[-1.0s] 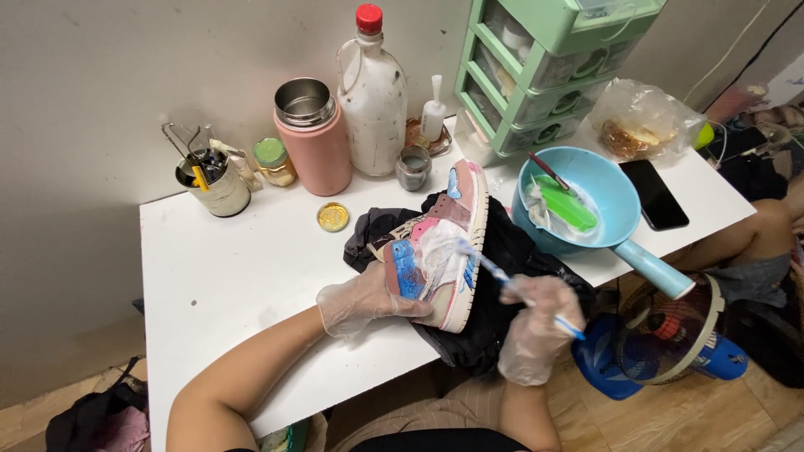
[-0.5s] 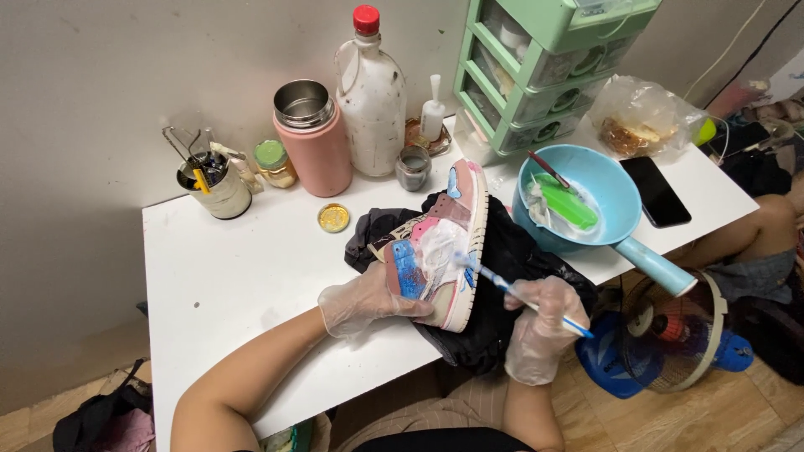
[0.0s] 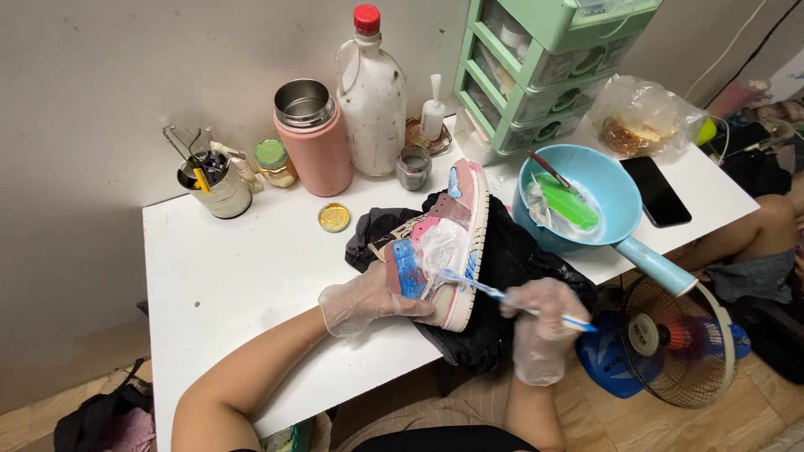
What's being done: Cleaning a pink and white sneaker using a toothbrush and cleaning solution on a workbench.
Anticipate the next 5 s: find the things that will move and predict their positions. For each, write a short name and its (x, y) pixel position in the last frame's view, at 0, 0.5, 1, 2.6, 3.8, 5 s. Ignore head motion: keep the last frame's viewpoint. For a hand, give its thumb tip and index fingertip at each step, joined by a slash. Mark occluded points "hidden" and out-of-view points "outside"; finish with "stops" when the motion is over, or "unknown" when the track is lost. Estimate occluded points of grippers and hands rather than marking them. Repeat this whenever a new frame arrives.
blue and white toothbrush: (515, 300) (498, 298) (529, 300) (476, 335) (460, 326) (483, 339)
left hand: (431, 308)/(427, 253) (432, 309)/(427, 255) (433, 310)/(426, 255) (431, 311)/(431, 274) (430, 316)/(429, 277) (424, 311)/(423, 283)
right hand: (543, 291)/(514, 296) (533, 305)/(517, 301) (547, 314)/(537, 307) (466, 379)/(480, 354) (464, 356)/(466, 353) (487, 337)/(505, 329)

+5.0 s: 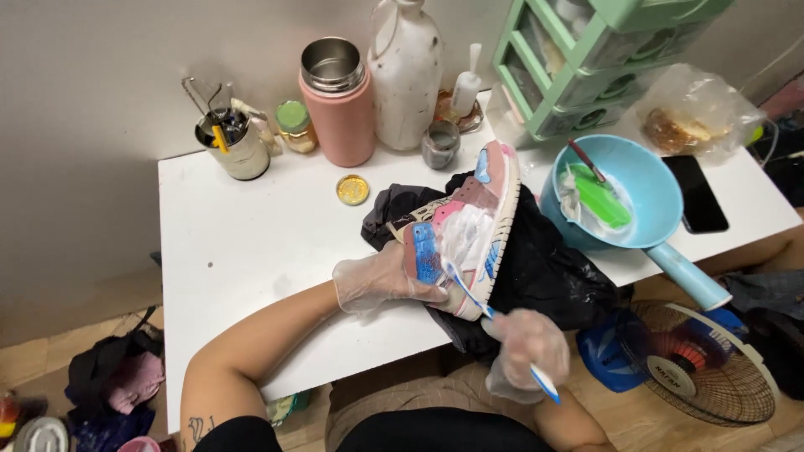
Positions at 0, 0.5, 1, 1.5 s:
blue and white toothbrush: (501, 329) (521, 303) (503, 298) (543, 259)
left hand: (445, 296)/(446, 265) (441, 300)/(434, 255) (445, 295)/(439, 249) (440, 231)/(454, 244)
right hand: (506, 328)/(525, 321) (531, 328)/(528, 327) (545, 291)/(522, 309) (539, 289)/(530, 286)

